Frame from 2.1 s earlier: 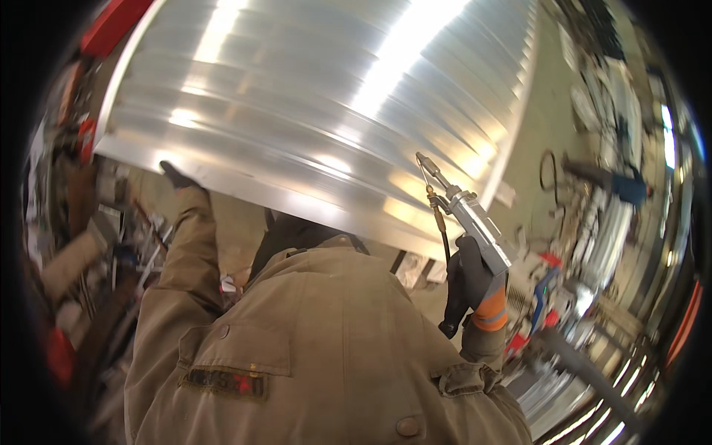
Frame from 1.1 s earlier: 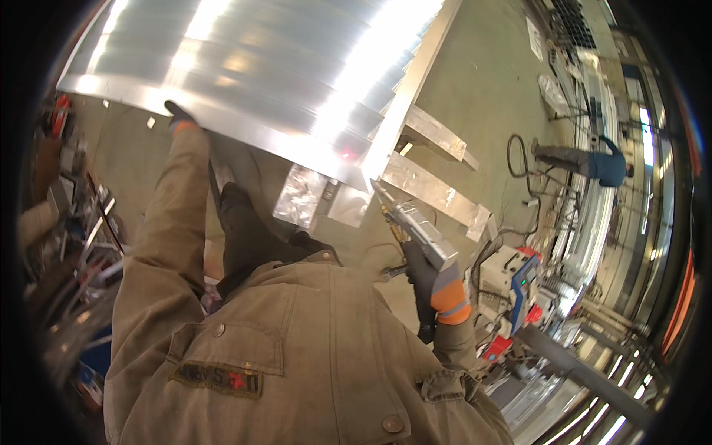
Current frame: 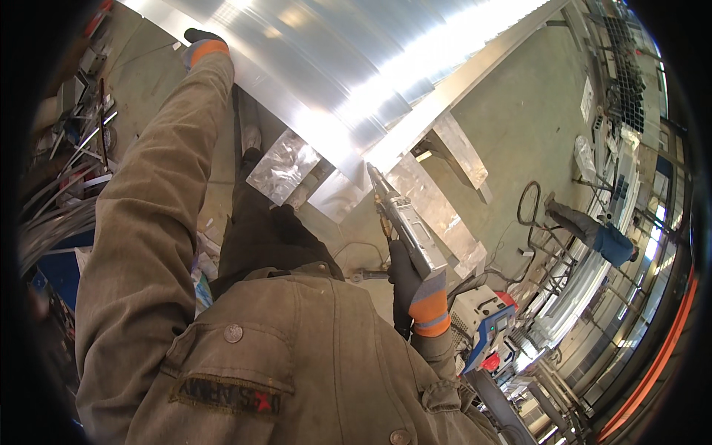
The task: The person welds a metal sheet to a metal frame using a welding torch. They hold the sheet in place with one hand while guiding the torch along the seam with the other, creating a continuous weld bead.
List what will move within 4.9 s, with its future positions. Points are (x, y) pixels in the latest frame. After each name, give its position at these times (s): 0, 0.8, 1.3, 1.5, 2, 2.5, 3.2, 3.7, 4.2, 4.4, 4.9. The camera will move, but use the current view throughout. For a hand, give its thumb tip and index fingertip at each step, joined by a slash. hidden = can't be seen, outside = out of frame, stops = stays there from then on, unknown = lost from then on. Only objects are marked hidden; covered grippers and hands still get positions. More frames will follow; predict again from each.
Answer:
silver handheld welding torch: (412, 231) (412, 229) (412, 231) (412, 232) (411, 237) (410, 241) (408, 248) (407, 254) (406, 259) (408, 263) (417, 236)
black sleeved torch cable: (403, 327) (404, 323) (403, 325) (403, 326) (400, 328) (399, 332) (396, 337) (393, 341) (391, 344) (391, 344) (395, 329)
left hand: (192, 31)/(200, 54) (198, 31)/(201, 55) (195, 34)/(197, 56) (197, 38)/(196, 55) (206, 43)/(199, 49) (208, 40)/(201, 41) (210, 40)/(202, 47) (209, 34)/(195, 38) (211, 52)/(205, 46) (210, 55)/(205, 45) (214, 40)/(207, 49)
right hand: (394, 247)/(394, 246) (392, 243)/(393, 242) (392, 244)/(392, 245) (392, 246)/(391, 247) (391, 251)/(390, 244) (389, 252)/(389, 251) (387, 260)/(388, 256) (386, 266)/(388, 260) (384, 271)/(388, 260) (388, 274)/(391, 265) (394, 248)/(393, 254)

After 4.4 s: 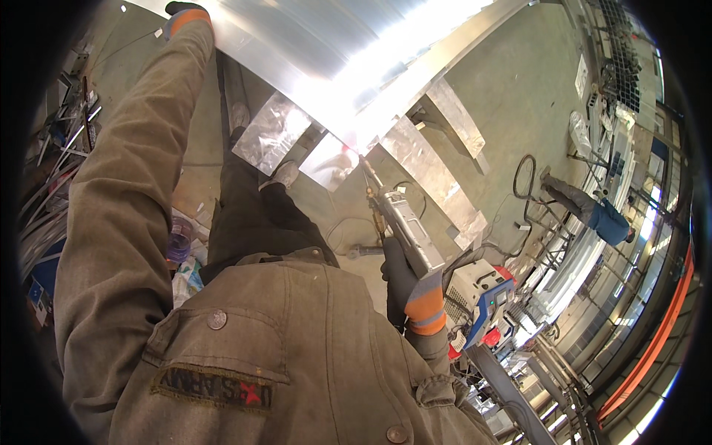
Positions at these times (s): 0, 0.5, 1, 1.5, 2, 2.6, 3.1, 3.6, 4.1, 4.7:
silver handheld welding torch: (409, 230) (419, 199) (419, 195) (419, 195) (419, 199) (414, 206) (413, 212) (412, 217) (411, 222) (410, 227)
black sleeved torch cable: (396, 320) (400, 303) (402, 300) (402, 301) (401, 304) (399, 308) (398, 311) (397, 314) (394, 318) (393, 321)
left hand: (192, 33)/(187, 24) (196, 18)/(189, 28) (197, 12)/(188, 27) (194, 18)/(188, 30) (189, 17)/(179, 30) (193, 17)/(182, 29) (188, 30)/(180, 33) (194, 40)/(189, 32) (195, 33)/(190, 30) (193, 30)/(185, 27)
right hand: (389, 242)/(392, 233) (394, 213)/(393, 220) (392, 209)/(392, 214) (393, 208)/(391, 215) (391, 213)/(391, 218) (389, 221)/(387, 224) (388, 227)/(387, 226) (386, 231)/(385, 229) (385, 235)/(387, 230) (384, 241)/(387, 235)

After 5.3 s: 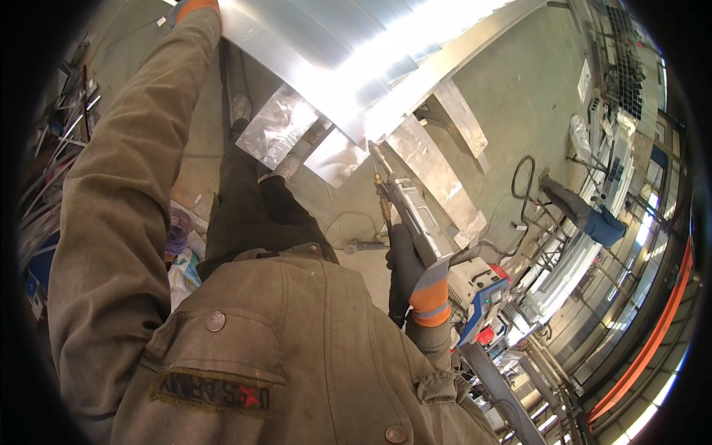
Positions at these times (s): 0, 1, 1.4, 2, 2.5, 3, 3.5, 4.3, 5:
silver handheld welding torch: (419, 219) (418, 215) (418, 219) (416, 226) (417, 233) (418, 226) (415, 226) (422, 241) (440, 266)
black sleeved torch cable: (397, 316) (398, 313) (396, 315) (394, 320) (394, 324) (395, 319) (395, 319) (397, 325) (364, 331)
left hand: (196, 21)/(189, 17) (198, 22)/(189, 12) (194, 12)/(184, 13) (200, 24)/(195, 14) (200, 22)/(193, 14) (195, 20)/(188, 17) (196, 17)/(189, 15) (183, 2)/(196, 18) (200, 4)/(194, 25)
right hand: (394, 231)/(395, 230) (392, 229)/(392, 229) (390, 232)/(391, 229) (390, 238)/(389, 236) (391, 245)/(392, 240) (393, 239)/(395, 236) (390, 239)/(391, 234) (403, 253)/(398, 249) (419, 274)/(400, 278)

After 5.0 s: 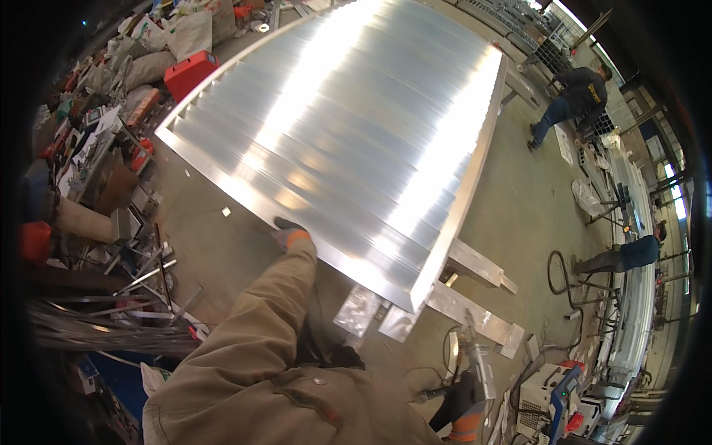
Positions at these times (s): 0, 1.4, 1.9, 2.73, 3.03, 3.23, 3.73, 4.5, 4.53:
silver handheld welding torch: (479, 365) (501, 109) (414, 240) outside outside outside outside (580, 382) (581, 377)
black sleeved torch cable: (438, 423) (259, 256) (206, 219) (331, 359) (372, 387) (416, 401) (468, 386) (519, 327) (519, 325)
left hand: (276, 217)/(272, 232) (198, 248)/(214, 256) (117, 156)/(119, 154) (477, 67)/(497, 76) (469, 170)/(477, 160) (454, 192)/(457, 196) (458, 207)/(459, 213) (489, 308)/(478, 302) (492, 311)/(481, 305)
right hand: (466, 374)/(455, 383) (534, 165)/(467, 108) (415, 252)/(394, 229) outside outside outside outside (572, 379)/(571, 376) (573, 373)/(571, 370)

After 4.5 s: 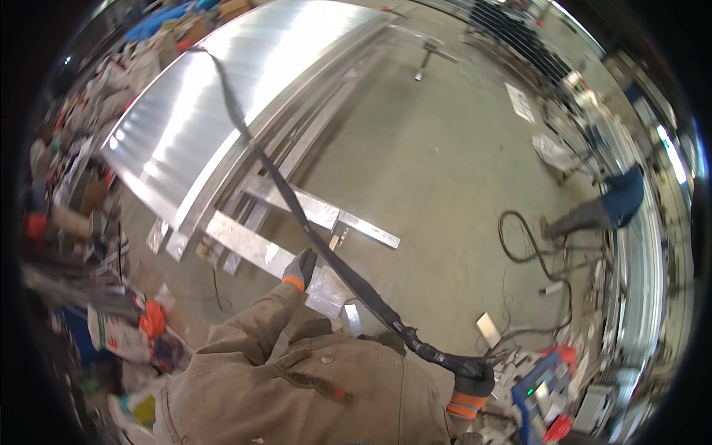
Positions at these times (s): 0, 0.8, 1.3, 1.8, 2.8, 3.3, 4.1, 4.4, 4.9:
silver handheld welding torch: (501, 374) (549, 212) (606, 75) outside (213, 82) (161, 139) (163, 189) stops
black sleeved torch cable: (347, 275) (413, 231) (462, 64) (413, 48) (262, 45) (201, 83) (195, 119) stops
left hand: (312, 256)/(307, 252) (324, 294)/(299, 298) (314, 290)/(302, 312) (337, 237)/(329, 253) (223, 244)/(223, 238) (231, 235)/(244, 239) (237, 236)/(252, 228) stops
right hand: (481, 365)/(478, 360) (533, 210)/(528, 211) (520, 101)/(518, 104) (451, 44)/(450, 46) (224, 69)/(223, 81) (171, 125)/(167, 137) (167, 173)/(170, 185) (167, 177)/(171, 185) (168, 180)/(175, 185)

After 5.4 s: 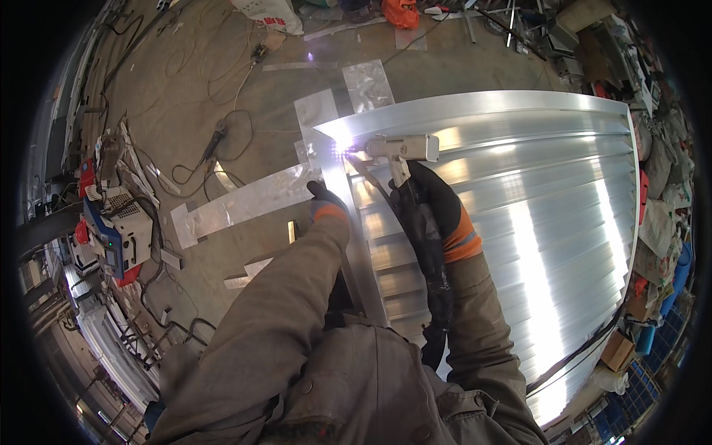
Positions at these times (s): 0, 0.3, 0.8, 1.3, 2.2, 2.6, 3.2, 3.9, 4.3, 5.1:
silver handheld welding torch: (400, 149) (402, 149) (405, 153) (408, 159) (425, 185) (414, 188) (410, 186) (413, 191) (418, 199) (425, 218)
black sleeved torch cable: (439, 300) (443, 300) (447, 304) (448, 311) (454, 328) (449, 330) (446, 330) (448, 334) (451, 342) (451, 355)
left hand: (314, 182)/(325, 201) (312, 184)/(324, 203) (312, 183)/(323, 203) (313, 181)/(325, 200) (312, 181)/(318, 202) (311, 181)/(316, 203) (314, 180)/(314, 203) (306, 179)/(317, 198) (310, 175)/(319, 196) (307, 173)/(314, 191)
right hand: (415, 179)/(397, 173) (413, 188)/(398, 169) (413, 197)/(404, 173) (416, 203)/(405, 179) (420, 232)/(421, 203) (411, 235)/(410, 208) (409, 235)/(407, 205) (414, 239)/(411, 210) (413, 248)/(416, 214) (420, 265)/(421, 237)

